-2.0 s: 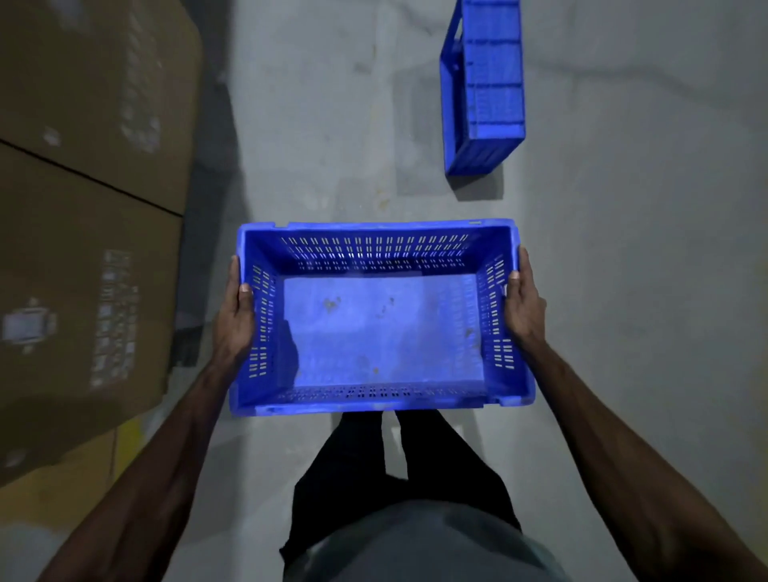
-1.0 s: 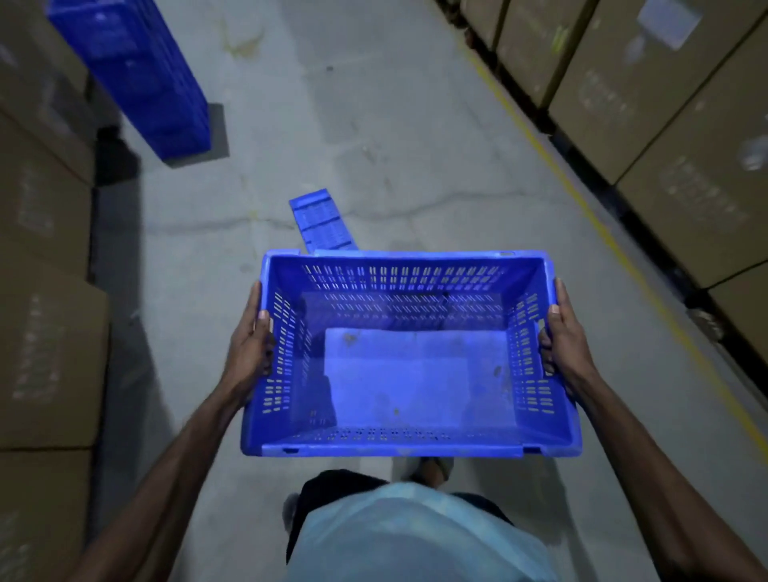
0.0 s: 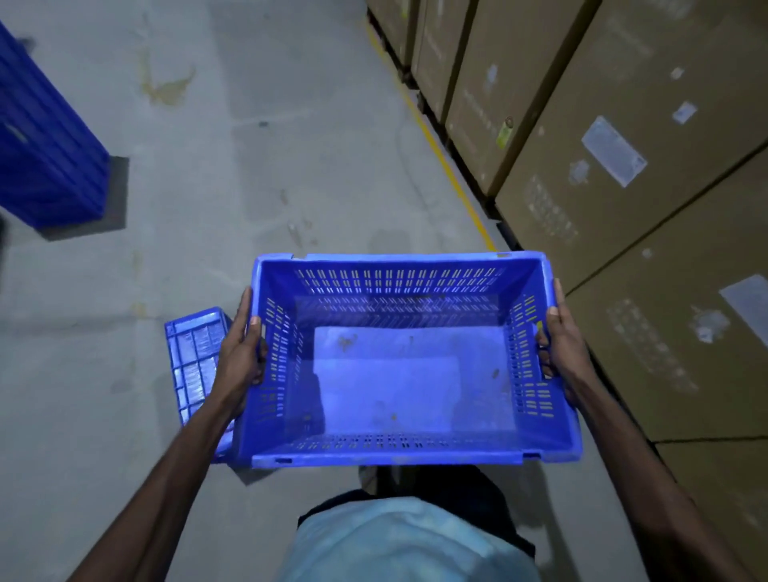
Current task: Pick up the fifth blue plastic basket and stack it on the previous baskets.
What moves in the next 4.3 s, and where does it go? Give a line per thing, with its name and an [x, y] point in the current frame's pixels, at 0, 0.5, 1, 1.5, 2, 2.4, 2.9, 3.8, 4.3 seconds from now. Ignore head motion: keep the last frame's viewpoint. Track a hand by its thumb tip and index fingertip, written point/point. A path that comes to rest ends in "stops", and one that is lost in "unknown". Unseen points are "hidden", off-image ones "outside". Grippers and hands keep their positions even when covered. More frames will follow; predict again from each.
blue plastic basket with solid bottom: [406, 362] [374, 167] [293, 52] outside outside outside outside outside outside
left hand: [256, 315]/[248, 286] [256, 143]/[246, 120] [188, 48]/[170, 29] outside outside outside outside outside outside
right hand: [548, 302]/[557, 278] [467, 124]/[468, 106] [357, 2]/outside outside outside outside outside outside outside

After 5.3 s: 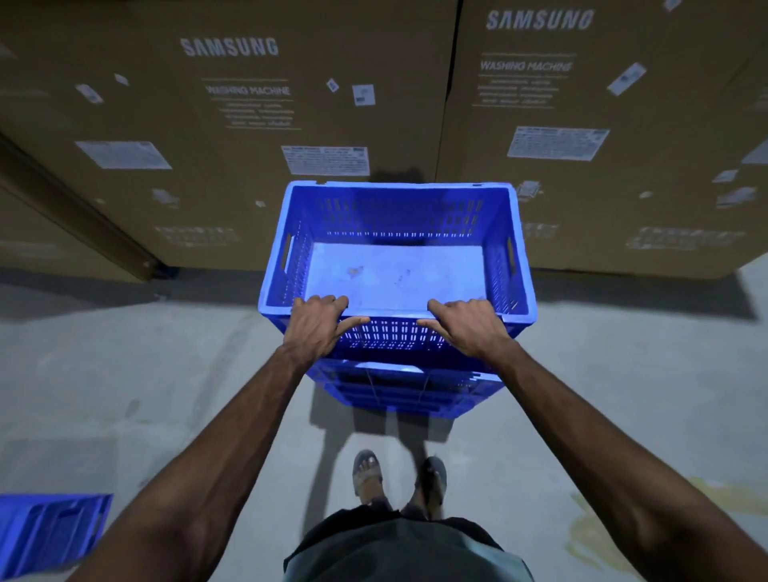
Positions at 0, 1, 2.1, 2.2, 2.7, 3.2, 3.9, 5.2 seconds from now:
blue plastic basket with solid bottom: [397, 262] [394, 273] [414, 283] [418, 282] [409, 281] [402, 280] [401, 280] [392, 300]
left hand: [365, 318]/[334, 316] [368, 335]/[335, 335] [377, 341]/[346, 337] [381, 343]/[351, 340] [374, 343]/[340, 342] [369, 344]/[336, 344] [367, 340]/[334, 337] [345, 371]/[338, 357]
right hand: [421, 321]/[444, 313] [423, 340]/[449, 331] [437, 351]/[458, 344] [444, 350]/[466, 343] [433, 349]/[457, 340] [431, 345]/[452, 338] [425, 344]/[451, 342] [445, 372]/[459, 366]

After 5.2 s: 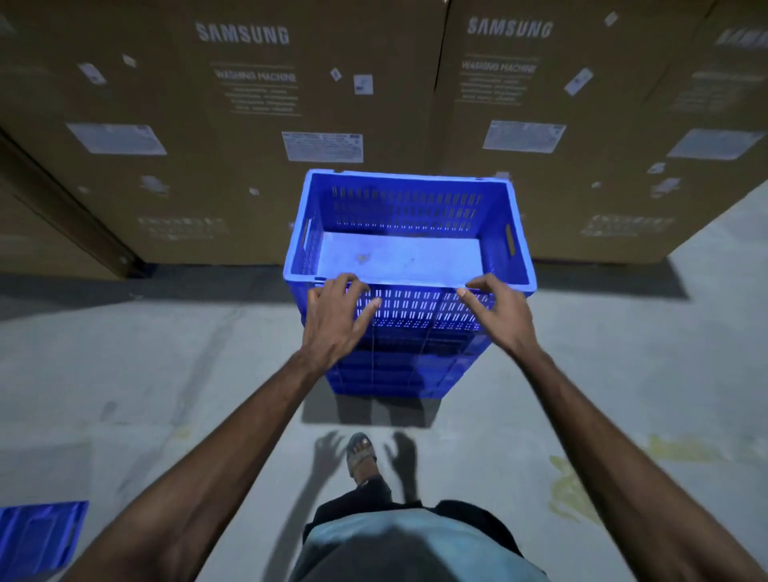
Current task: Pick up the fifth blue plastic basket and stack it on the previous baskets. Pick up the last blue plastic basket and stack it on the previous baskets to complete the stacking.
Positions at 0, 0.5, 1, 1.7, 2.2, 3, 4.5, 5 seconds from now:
blue plastic basket with solid bottom: [408, 245] [415, 273] [415, 273] hidden hidden hidden hidden hidden
left hand: [374, 300]/[364, 293] [383, 563]/[374, 561] outside outside outside outside outside outside
right hand: [461, 292]/[470, 292] [448, 533]/[448, 530] outside outside outside outside outside outside

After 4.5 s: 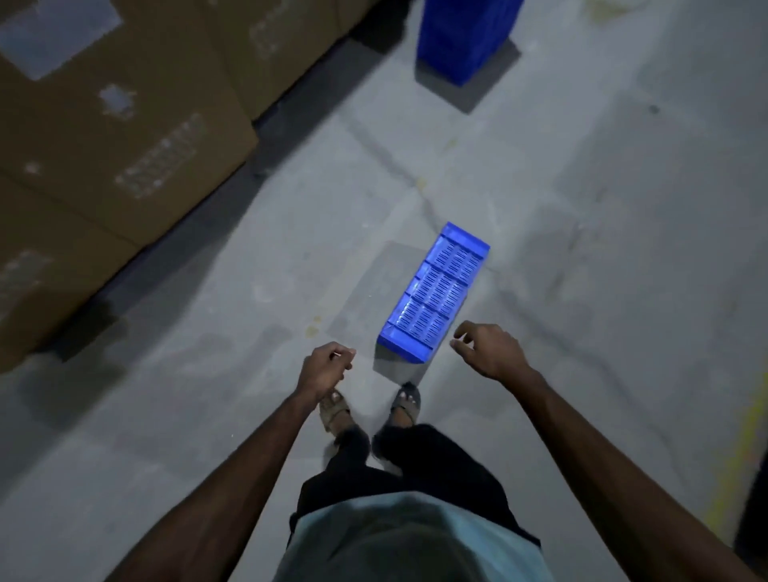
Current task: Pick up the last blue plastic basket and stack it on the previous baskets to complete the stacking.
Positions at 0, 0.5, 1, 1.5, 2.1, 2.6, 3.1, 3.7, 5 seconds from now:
blue plastic basket with lattice bottom: [433, 293] [433, 293] [437, 291] [428, 290] [407, 304] [407, 305] [406, 307] [405, 311] [455, 222]
left hand: [352, 353]/[352, 361] [419, 306]/[406, 301] [435, 302]/[408, 280] [425, 307]/[416, 287] [377, 341]/[385, 335] [399, 329]/[392, 316] [360, 283]/[346, 274] [354, 287]/[352, 275] [345, 140]/[343, 112]
right hand: [453, 341]/[457, 340] [447, 292]/[448, 275] [439, 289]/[423, 253] [453, 292]/[448, 264] [421, 346]/[419, 337] [414, 333]/[427, 321] [463, 312]/[468, 310] [465, 313]/[472, 303] [599, 237]/[619, 213]

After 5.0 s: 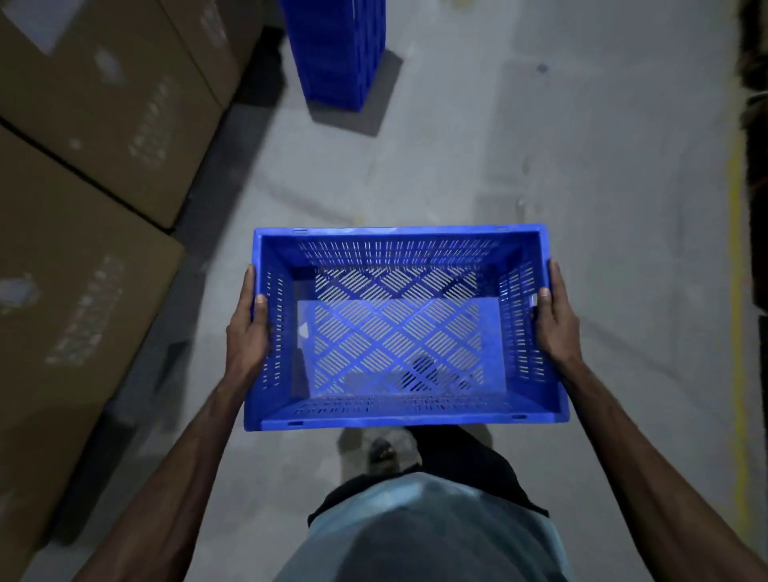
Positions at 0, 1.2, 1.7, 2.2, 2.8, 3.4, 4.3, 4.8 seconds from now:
blue plastic basket with lattice bottom: [403, 328] outside outside outside outside outside outside outside
left hand: [263, 293]/[250, 265] outside outside outside outside outside outside outside
right hand: [543, 290]/[552, 260] outside outside outside outside outside outside outside

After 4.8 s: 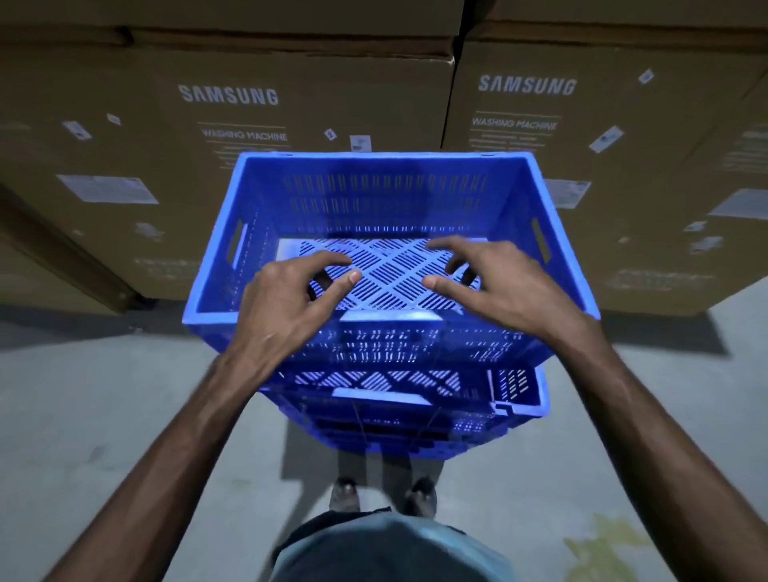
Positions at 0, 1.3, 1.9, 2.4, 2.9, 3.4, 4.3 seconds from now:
blue plastic basket with lattice bottom: [390, 258] [388, 290] [402, 295] [401, 304] [409, 302] [401, 308] [396, 328]
left hand: [354, 268]/[346, 258] [353, 333]/[303, 337] [358, 339]/[314, 346] [362, 353]/[316, 363] [365, 345]/[320, 359] [365, 353]/[314, 360] [357, 388]/[334, 340]
right hand: [428, 278]/[430, 243] [434, 345]/[500, 355] [441, 359]/[508, 375] [447, 371]/[516, 379] [449, 363]/[517, 378] [445, 371]/[516, 386] [453, 389]/[484, 351]

